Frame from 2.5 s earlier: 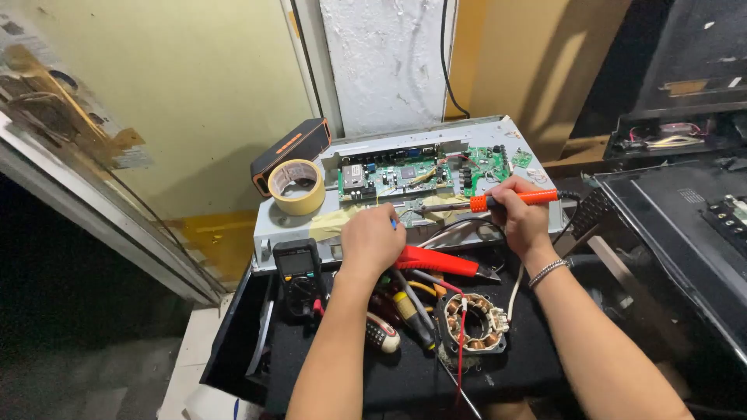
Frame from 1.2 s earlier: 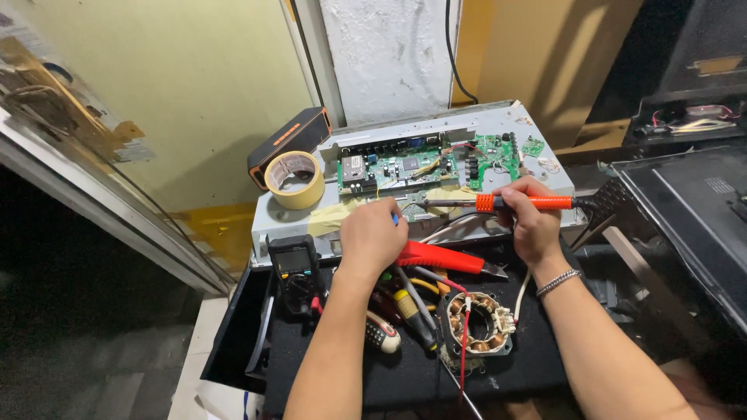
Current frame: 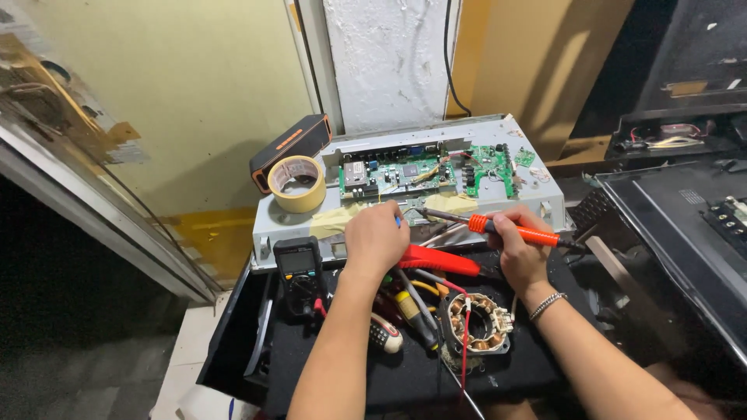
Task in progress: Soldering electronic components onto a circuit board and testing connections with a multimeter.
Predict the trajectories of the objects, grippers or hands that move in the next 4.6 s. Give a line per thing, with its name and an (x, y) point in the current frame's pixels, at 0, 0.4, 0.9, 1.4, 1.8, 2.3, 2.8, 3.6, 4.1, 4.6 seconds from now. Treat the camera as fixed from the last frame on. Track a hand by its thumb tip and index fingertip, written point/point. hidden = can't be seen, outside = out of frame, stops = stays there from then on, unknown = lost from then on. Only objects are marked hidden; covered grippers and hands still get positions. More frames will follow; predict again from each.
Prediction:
orange soldering iron: (497, 226) (494, 237) (495, 234) (490, 241) (477, 253) (476, 255) (473, 257) stops
right hand: (493, 216)/(484, 220) (489, 230)/(483, 225) (494, 227)/(488, 222) (485, 236)/(481, 229) (468, 253)/(469, 243) (466, 252)/(465, 243) (463, 255)/(462, 241) (464, 255)/(463, 244) (460, 258)/(458, 248) (461, 259)/(457, 249)

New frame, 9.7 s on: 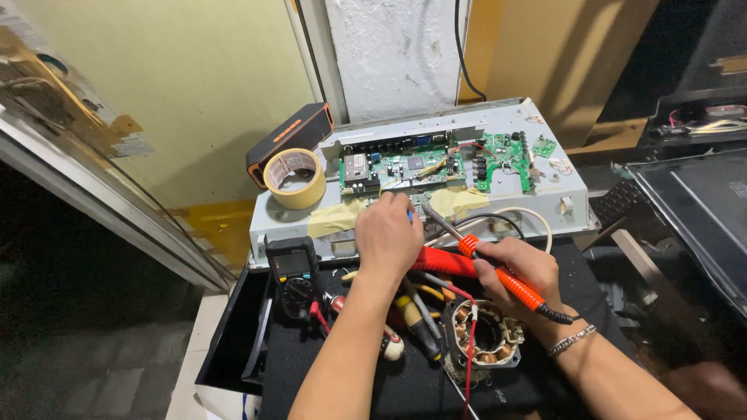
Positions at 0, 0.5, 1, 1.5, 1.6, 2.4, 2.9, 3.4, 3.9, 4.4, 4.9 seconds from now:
orange soldering iron: (484, 261) (483, 261) (483, 260) (481, 261) (480, 261) (492, 259) (594, 220) (579, 127) (546, 127) (531, 127) (531, 127)
blue solder wire spool: (410, 216) (410, 216) (408, 215) (392, 205) (394, 205) (384, 199) (398, 206) (396, 205) (400, 209) (396, 209) (416, 216)
left hand: (414, 218)/(409, 216) (414, 218)/(409, 216) (413, 218)/(409, 217) (400, 198)/(397, 199) (401, 198)/(398, 199) (388, 189)/(389, 190) (396, 190)/(395, 190) (404, 193)/(401, 195) (407, 195)/(407, 196) (404, 195)/(404, 195) (433, 209)/(425, 210)
right hand: (475, 260)/(474, 246) (472, 260)/(471, 245) (473, 260)/(471, 246) (470, 260)/(471, 245) (471, 261)/(470, 246) (484, 256)/(483, 245) (607, 204)/(600, 205) (601, 115)/(578, 124) (558, 110)/(551, 139) (554, 110)/(528, 147) (539, 139)/(556, 156)

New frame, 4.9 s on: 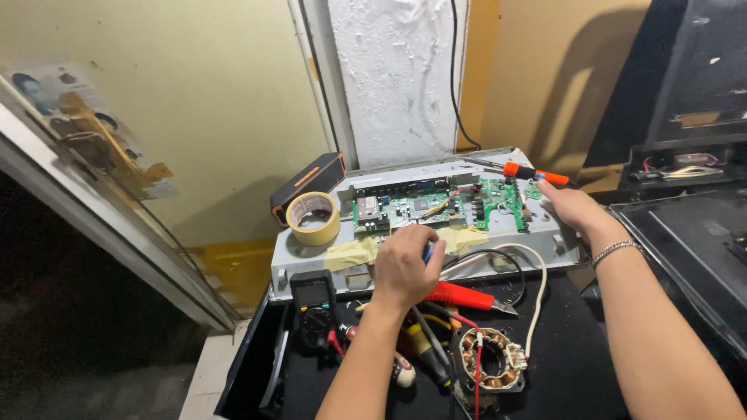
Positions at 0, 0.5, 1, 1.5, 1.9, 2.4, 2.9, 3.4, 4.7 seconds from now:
blue solder wire spool: (427, 251) (436, 266) (494, 280) (488, 288) stops
left hand: (445, 244)/(438, 245) (424, 235)/(419, 218) (390, 212)/(388, 199) (328, 171)/(326, 168) (320, 184)/(321, 187) (323, 186)/(325, 191) (330, 195)/(323, 192) (339, 168)/(336, 167) (404, 162)/(418, 159)
right hand: (534, 182)/(551, 197) (426, 268)/(417, 243) (494, 276)/(488, 268) (466, 241)/(466, 236) (458, 255)/(462, 258) (455, 257)/(456, 258) (453, 260)/(455, 261) (452, 259)/(453, 260) (447, 214)/(457, 187)

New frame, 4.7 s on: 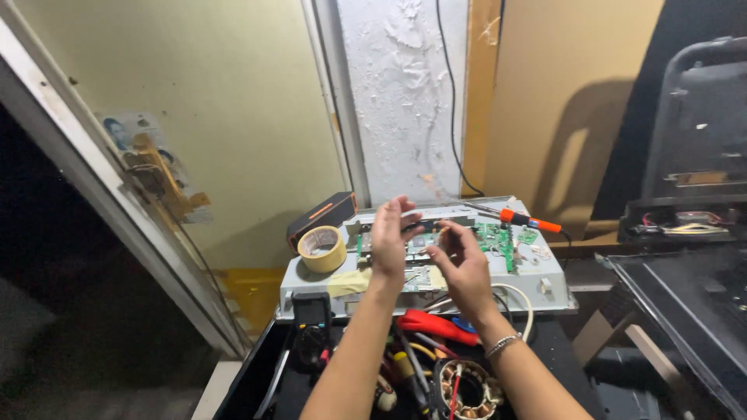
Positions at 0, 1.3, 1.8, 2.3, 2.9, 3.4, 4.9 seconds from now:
small copper-brown component with fine wire: hidden hidden (398, 252) (412, 267) (410, 271) hidden (410, 273)
left hand: (391, 201)/(406, 200) (402, 229)/(415, 231) (380, 226)/(411, 229) (405, 226)/(418, 246) (391, 229)/(419, 238) (443, 257)/(444, 249) (414, 236)/(418, 240)
right hand: (427, 247)/(439, 224) (404, 275)/(402, 262) (447, 246)/(443, 246) (453, 238)/(453, 235) (433, 251)/(432, 257) (483, 228)/(477, 233) (459, 234)/(460, 239)

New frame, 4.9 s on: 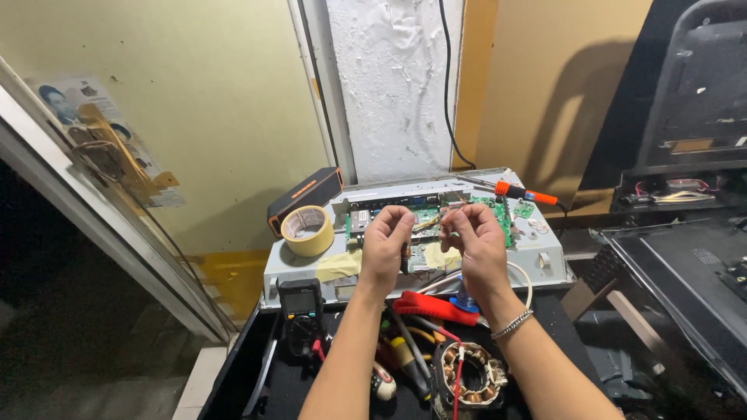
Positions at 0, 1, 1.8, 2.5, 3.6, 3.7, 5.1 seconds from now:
small copper-brown component with fine wire: (405, 254) (381, 244) (389, 249) (376, 246) (406, 246) (409, 240) (413, 240)
left hand: (409, 214)/(413, 218) (363, 206)/(364, 207) (369, 205)/(373, 206) (353, 207)/(355, 209) (390, 211)/(391, 213) (371, 207)/(374, 210) (316, 314)/(296, 310)
right hand: (457, 210)/(458, 216) (515, 194)/(511, 202) (464, 228)/(455, 206) (476, 211)/(473, 243) (412, 250)/(408, 256) (422, 242)/(418, 250) (426, 240)/(421, 246)

